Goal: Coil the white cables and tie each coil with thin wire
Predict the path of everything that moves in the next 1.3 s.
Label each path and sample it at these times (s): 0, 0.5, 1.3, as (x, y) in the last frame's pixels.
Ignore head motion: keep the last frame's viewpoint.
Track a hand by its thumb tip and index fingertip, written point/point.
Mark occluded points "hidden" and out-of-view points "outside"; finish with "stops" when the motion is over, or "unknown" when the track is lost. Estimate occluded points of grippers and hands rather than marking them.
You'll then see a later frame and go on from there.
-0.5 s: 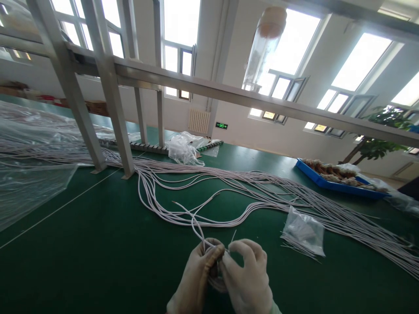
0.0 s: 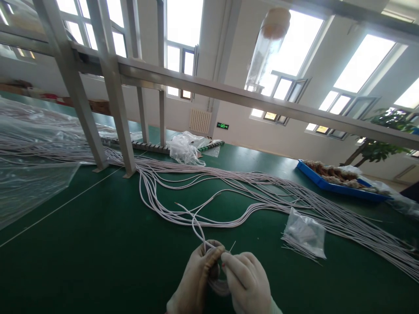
right hand: (227, 264)/(217, 258) (231, 249)/(227, 253) (231, 258)/(228, 259)

